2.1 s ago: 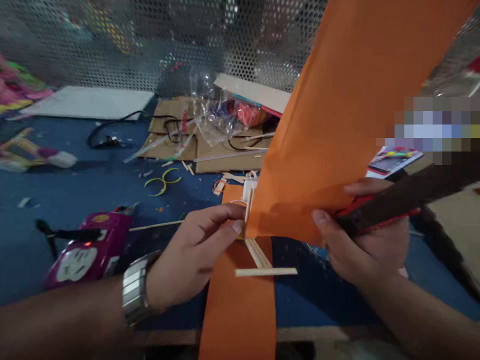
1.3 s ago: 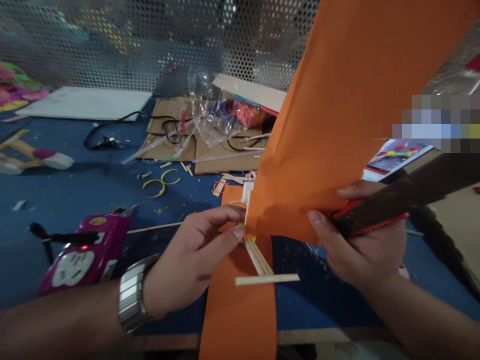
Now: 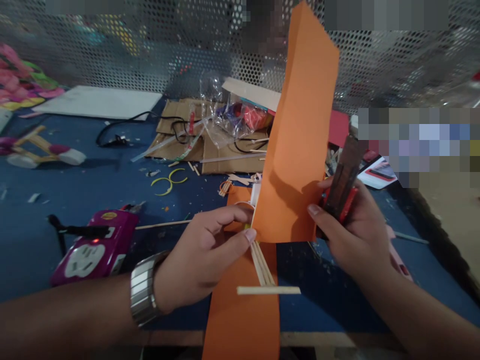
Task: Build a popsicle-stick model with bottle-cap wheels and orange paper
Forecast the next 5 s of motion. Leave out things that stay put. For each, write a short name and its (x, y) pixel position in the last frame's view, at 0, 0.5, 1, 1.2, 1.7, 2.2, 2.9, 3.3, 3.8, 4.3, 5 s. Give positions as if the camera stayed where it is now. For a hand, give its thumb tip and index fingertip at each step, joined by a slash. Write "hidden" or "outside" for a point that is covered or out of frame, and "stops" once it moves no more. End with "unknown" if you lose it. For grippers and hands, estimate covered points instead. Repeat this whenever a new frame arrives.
popsicle-stick model with bottle-cap wheels: (256, 247) (256, 251) (263, 282) (264, 287) (265, 296) stops
orange paper sheet with uneven edge: (300, 140) (288, 202) (298, 215) (298, 217) (296, 224) (297, 220) (298, 222) (299, 220) (300, 220) (300, 220) (297, 231)
red utility knife: (343, 190) (363, 188) (314, 235) (310, 236) (303, 246) (303, 247) (299, 246) (297, 252) (297, 251) (297, 254) (305, 239)
left hand: (260, 229)/(258, 240) (264, 239)/(260, 246) (271, 275)/(264, 270) (271, 276)/(265, 278) (272, 274)/(265, 283) (271, 271)/(269, 283) (265, 273)/(269, 281) (261, 274)/(254, 284) (271, 269)/(260, 285) (271, 271)/(257, 284) (272, 271)/(266, 277)
right hand: (308, 205)/(316, 193) (319, 196)/(323, 186) (289, 240)/(285, 233) (284, 244)/(284, 235) (277, 261)/(278, 240) (279, 261)/(281, 242) (280, 256)/(282, 240) (283, 256)/(278, 244) (282, 257)/(278, 244) (282, 257)/(279, 248) (291, 243)/(290, 238)

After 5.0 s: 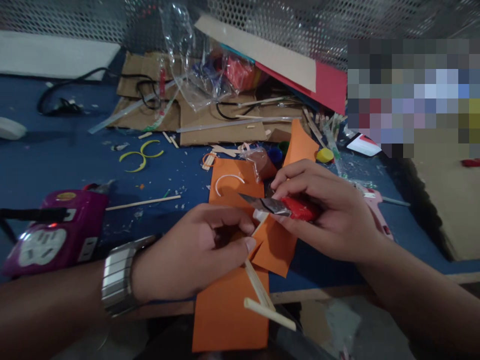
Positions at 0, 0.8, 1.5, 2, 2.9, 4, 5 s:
popsicle-stick model with bottle-cap wheels: (251, 266) (244, 256) (246, 261) (250, 266) (246, 259) (244, 252) (236, 242)
orange paper sheet with uneven edge: (283, 200) (288, 206) (292, 213) (282, 196) (287, 211) (292, 205) (285, 181)
red utility knife: (293, 207) (294, 197) (293, 202) (295, 210) (304, 200) (290, 204) (290, 202)
left hand: (257, 242)/(252, 249) (257, 238)/(243, 243) (250, 233)/(251, 245) (246, 235)/(253, 237) (246, 232)/(249, 241) (255, 230)/(254, 239) (261, 224)/(248, 228)
right hand: (278, 213)/(276, 207) (274, 206)/(276, 194) (271, 210)/(281, 206) (276, 215)/(280, 212) (276, 206)/(276, 210) (269, 214)/(274, 201) (270, 210)/(272, 195)

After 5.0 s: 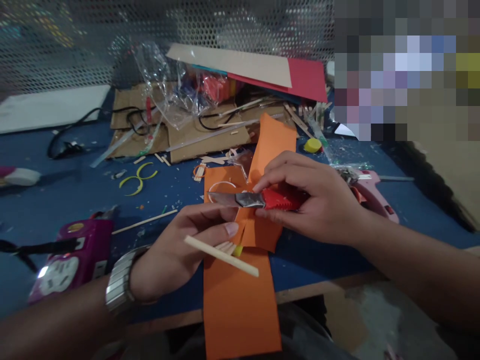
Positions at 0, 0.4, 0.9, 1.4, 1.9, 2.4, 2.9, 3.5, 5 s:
popsicle-stick model with bottle-cap wheels: (227, 247) (219, 240) (219, 241) (217, 241) (223, 242) (226, 240) (228, 240) (220, 243) (231, 240)
orange paper sheet with uneven edge: (266, 180) (264, 179) (268, 190) (272, 195) (271, 196) (271, 196) (270, 192) (264, 196) (257, 173)
red utility knife: (275, 200) (275, 194) (279, 205) (281, 223) (285, 208) (288, 206) (293, 213) (289, 188) (353, 137)
left hand: (247, 226)/(238, 231) (243, 225)/(234, 222) (236, 231)/(239, 228) (241, 239)/(246, 236) (234, 240)/(240, 233) (243, 232)/(244, 231) (243, 228)/(240, 240) (244, 226)/(236, 225) (237, 219)/(228, 233)
right hand: (258, 211)/(256, 196) (256, 209)/(258, 188) (267, 211)/(256, 204) (274, 219)/(250, 219) (261, 222)/(252, 219) (261, 220)/(252, 217) (262, 228)/(246, 225) (264, 209)/(256, 205) (344, 113)/(353, 105)

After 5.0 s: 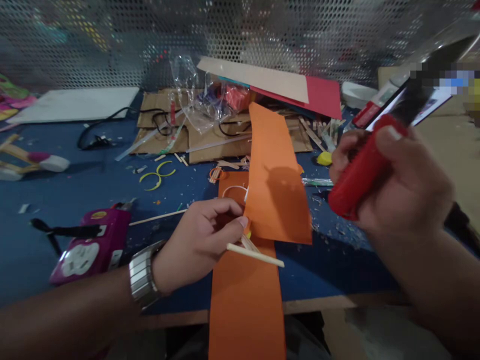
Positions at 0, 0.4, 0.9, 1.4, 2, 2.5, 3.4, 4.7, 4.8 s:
popsicle-stick model with bottle-cap wheels: (247, 241) (247, 238) (250, 242) (247, 234) (252, 251) (254, 254) stops
orange paper sheet with uneven edge: (276, 180) (271, 182) (275, 180) (278, 190) (282, 192) (282, 193) (283, 192) (286, 202) (286, 201)
red utility knife: (375, 155) (335, 236) (338, 253) (369, 210) (355, 191) (353, 190) (354, 189) (358, 185) (358, 185)
left hand: (254, 222)/(244, 235) (253, 219)/(245, 229) (254, 221)/(245, 235) (263, 226)/(249, 231) (263, 229)/(250, 243) (263, 232)/(249, 247) (261, 232)/(248, 247) (263, 239)/(249, 249) (263, 240)/(250, 248)
right hand: (367, 132)/(377, 126) (317, 208)/(304, 209) (307, 213)/(292, 207) (353, 224)/(320, 189) (321, 215)/(296, 222) (312, 216)/(295, 225) (308, 211)/(294, 221) unknown

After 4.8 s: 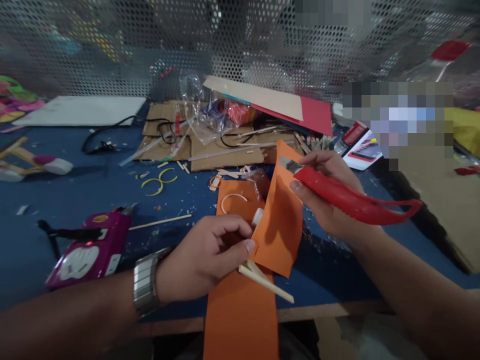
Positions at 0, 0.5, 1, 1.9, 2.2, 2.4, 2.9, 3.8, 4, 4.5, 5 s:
popsicle-stick model with bottle-cap wheels: (251, 262) (238, 244) (239, 245) (228, 254) (231, 252) (232, 245) (232, 229) (233, 232) (234, 233) (234, 235) (228, 253)
orange paper sheet with uneven edge: (282, 210) (269, 198) (269, 195) (256, 204) (248, 196) (252, 176) (251, 173) (252, 175) (253, 175) (253, 178) (256, 197)
red utility knife: (345, 197) (312, 179) (300, 189) (307, 172) (307, 172) (307, 172) (307, 172) hidden hidden hidden hidden
left hand: (261, 246)/(248, 254) (254, 224)/(239, 238) (253, 223)/(238, 238) (249, 222)/(240, 233) (253, 228)/(242, 233) (248, 221)/(242, 233) (242, 212)/(237, 222) (245, 213)/(243, 220) (247, 213)/(244, 221) (249, 216)/(243, 221) (247, 220)/(234, 238)
right hand: (292, 180)/(300, 163) (310, 185)/(296, 163) (310, 178)/(294, 177) (280, 215)/(268, 187) (291, 198)/(272, 182) (346, 150)/(347, 134) (267, 235)/(255, 211) (300, 208)/(317, 170) (299, 209)/(315, 175) (296, 213)/(316, 185) (281, 199)/(283, 188)

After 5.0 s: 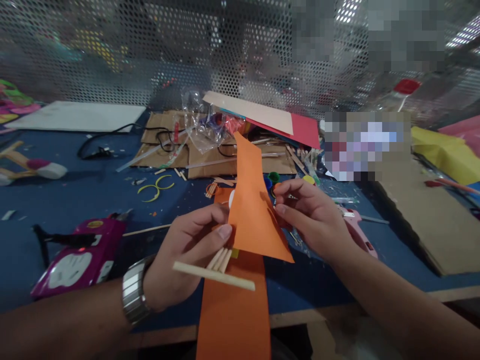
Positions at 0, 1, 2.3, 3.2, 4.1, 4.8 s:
popsicle-stick model with bottle-cap wheels: (224, 255) (226, 258) (246, 243) (245, 241) (242, 250) (255, 245)
orange paper sheet with uneven edge: (251, 203) (253, 206) (275, 187) stops
long rectangular orange paper strip: (235, 290) (235, 290) (235, 290) (235, 290) (235, 290) (250, 289)
left hand: (243, 224)/(230, 242) (240, 227)/(236, 238) (255, 239)/(247, 247) (249, 241)/(239, 254) (248, 237)/(254, 239) (253, 260)/(261, 223)
right hand: (273, 206)/(275, 196) (275, 205)/(266, 182) (292, 189)/(298, 169) (289, 190)/(296, 168) stops

